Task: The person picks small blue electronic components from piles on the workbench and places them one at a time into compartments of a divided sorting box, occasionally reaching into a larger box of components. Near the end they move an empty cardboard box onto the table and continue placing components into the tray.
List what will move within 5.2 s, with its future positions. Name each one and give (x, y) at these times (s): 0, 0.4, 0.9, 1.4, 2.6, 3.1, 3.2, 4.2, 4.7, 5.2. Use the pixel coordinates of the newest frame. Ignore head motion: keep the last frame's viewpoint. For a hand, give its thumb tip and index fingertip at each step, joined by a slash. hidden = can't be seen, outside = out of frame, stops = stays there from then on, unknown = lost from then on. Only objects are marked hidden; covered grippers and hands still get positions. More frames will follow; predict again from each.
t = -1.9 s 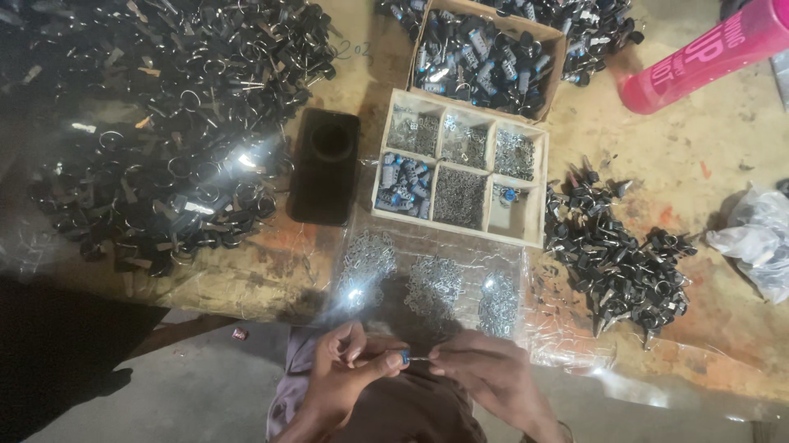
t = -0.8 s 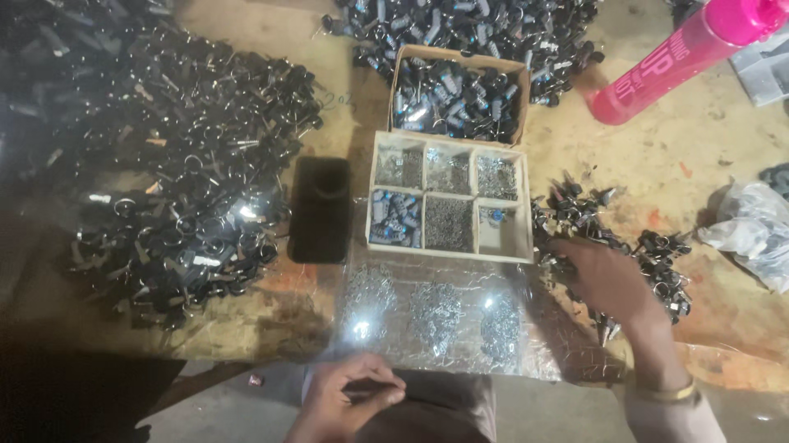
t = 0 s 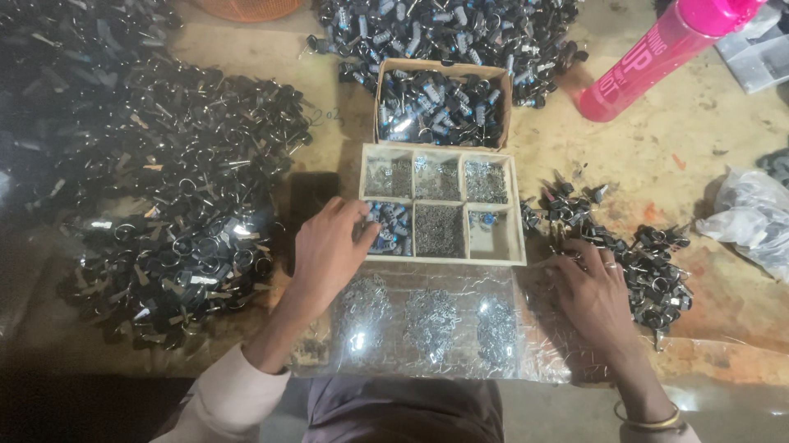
blue-tipped lock cylinder: hidden (405, 227) (421, 229) (420, 236) (417, 238) (419, 239) (420, 239) (426, 238) stops
black-headed keys on a ring: hidden hidden hidden hidden hidden (591, 312) (547, 303) (500, 292) (479, 287) (479, 287)
small pile of black-headed keys: (616, 256) (615, 255) (629, 262) (593, 261) (570, 243) stops
left hand: (375, 226)/(363, 214) (404, 238)/(407, 219) (416, 240)/(419, 222) (415, 246)/(418, 227) (410, 251)/(413, 232) (414, 250)/(415, 233) (415, 251)/(416, 233) (420, 247)/(423, 228) stops
right hand: (552, 272)/(550, 256) (557, 274)/(555, 257) (541, 234)/(547, 203) (621, 260)/(626, 240) (591, 306)/(589, 285) (566, 295)/(568, 288) (548, 304)/(554, 294) (485, 298)/(485, 281) (489, 273)/(487, 258) (456, 230)/(456, 222)

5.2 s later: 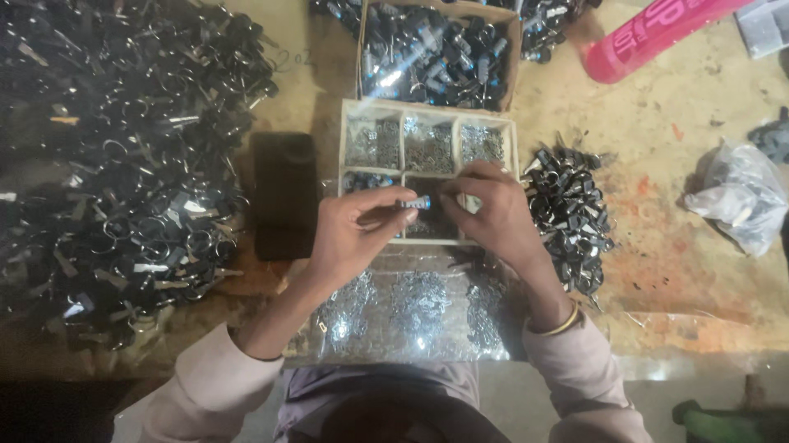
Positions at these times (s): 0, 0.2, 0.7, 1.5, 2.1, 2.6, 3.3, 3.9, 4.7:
right hand: (444, 200)/(445, 191) (438, 203)/(440, 195) (429, 208)/(418, 204) (441, 204)/(431, 192) (426, 214)/(418, 210) (429, 217)/(420, 207) (440, 197)/(444, 193) (427, 214)/(422, 207) (427, 220)/(420, 210)

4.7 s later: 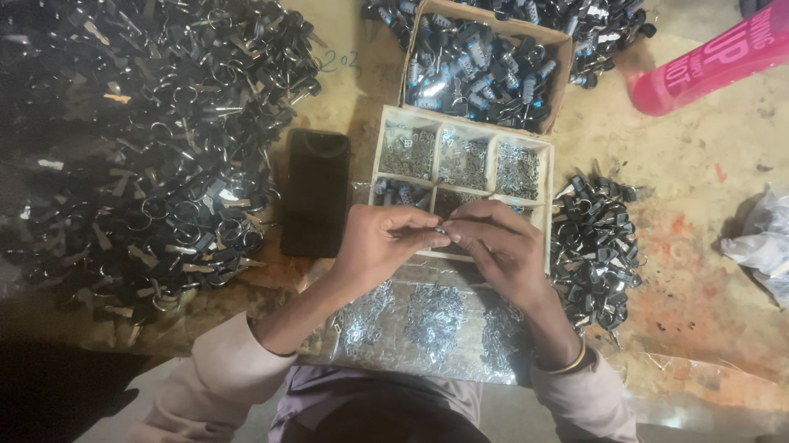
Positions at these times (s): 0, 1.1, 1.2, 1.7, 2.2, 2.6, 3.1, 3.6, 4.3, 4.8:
right hand: (455, 234)/(449, 224) (464, 225)/(457, 211) (464, 226)/(459, 212) (465, 228)/(464, 214) (458, 229)/(453, 219) (456, 232)/(454, 219) (463, 235)/(460, 220) (458, 230)/(456, 217) (488, 239)/(486, 220) (473, 315)/(486, 309)

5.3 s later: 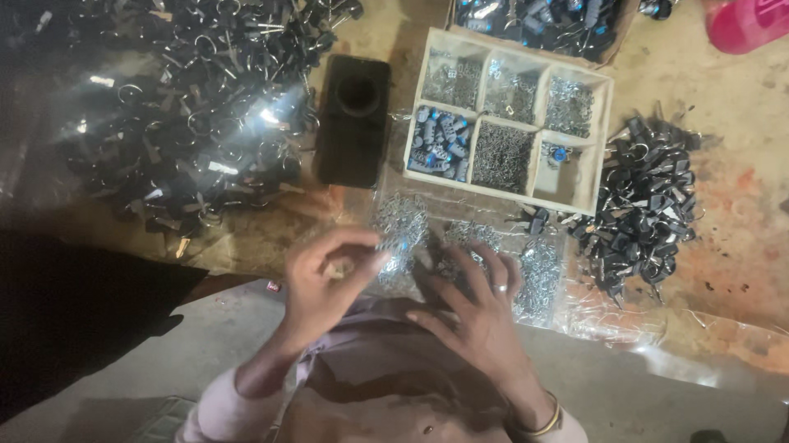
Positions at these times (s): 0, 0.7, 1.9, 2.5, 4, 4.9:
blue-tipped lock cylinder: (393, 249) (411, 301) (444, 321) (432, 309) (433, 307) (438, 305)
left hand: (383, 257)/(378, 234) (403, 315)/(400, 295) (434, 333)/(435, 317) (424, 322)/(422, 303) (427, 317)/(425, 299) (430, 317)/(429, 299)
right hand: (410, 317)/(425, 275) (455, 321)/(448, 306) (501, 315)/(507, 298) (487, 333)/(497, 318) (455, 273)/(449, 254) (455, 318)/(463, 311)

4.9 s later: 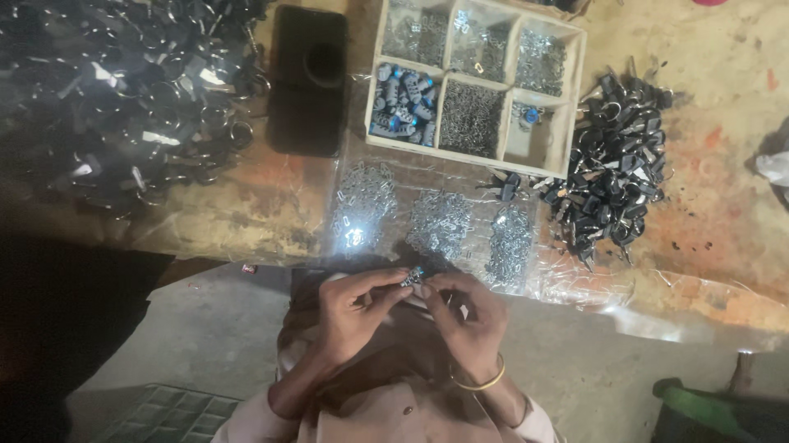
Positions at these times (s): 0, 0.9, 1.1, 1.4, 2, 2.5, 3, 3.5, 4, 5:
blue-tipped lock cylinder: (412, 277) (408, 280) (409, 278) (411, 275) (413, 280) (405, 278) (408, 278) (414, 282) (411, 283) (417, 292)
left hand: (404, 289)/(402, 271) (401, 293)/(398, 276) (403, 290)/(398, 271) (405, 288)/(401, 272) (405, 295)/(404, 278) (396, 292)/(392, 275) (399, 292)/(395, 274) (403, 297)/(403, 281) (401, 296)/(398, 280) (404, 303)/(402, 289)
right hand: (429, 289)/(437, 282) (454, 305)/(457, 298) (440, 304)/(444, 297) (433, 291)/(434, 280) (424, 293)/(430, 282) (435, 294)/(448, 276) (445, 294)/(449, 292) (425, 299)/(434, 290) (441, 299)/(447, 290) (470, 299)/(481, 276)

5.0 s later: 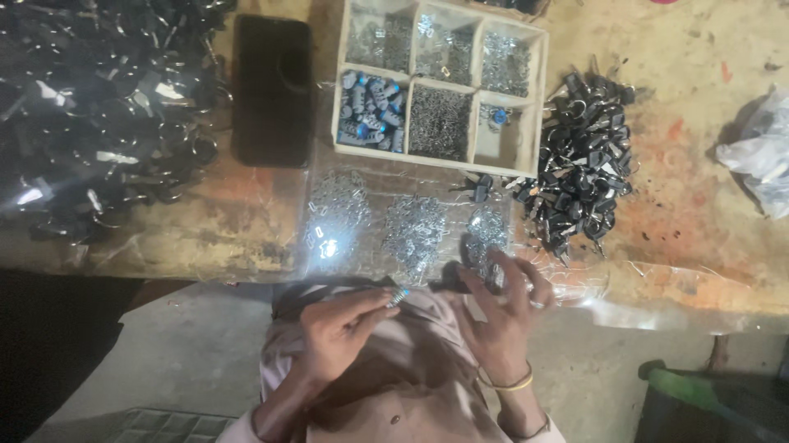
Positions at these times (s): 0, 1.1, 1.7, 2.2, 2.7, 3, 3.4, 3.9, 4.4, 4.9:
blue-tipped lock cylinder: (398, 297) (384, 282) (397, 291) (391, 295) (389, 280) (392, 291) hidden hidden hidden hidden
black-headed keys on a ring: (480, 187) (480, 187) (480, 187) (479, 182) (435, 271) (431, 290) hidden hidden hidden hidden
black-headed keys on a ring: hidden hidden hidden hidden hidden hidden hidden hidden (582, 197) (469, 184)
left hand: (386, 308)/(383, 294) (379, 295)/(372, 278) (385, 308)/(386, 294) (385, 297)/(386, 283) (389, 284)/(388, 267) (392, 296)/(391, 280) (406, 312)/(393, 281) (392, 263)/(390, 237) (382, 113)/(378, 91) (396, 105)/(398, 90)
right hand: (452, 300)/(461, 276) (421, 301)/(421, 294) (399, 307)/(406, 284) (483, 200)/(491, 183) (435, 281)/(433, 263) (411, 298)/(408, 288) (610, 170)/(616, 159) (545, 191)/(547, 173) (573, 191)/(580, 192) (473, 198)/(480, 179)

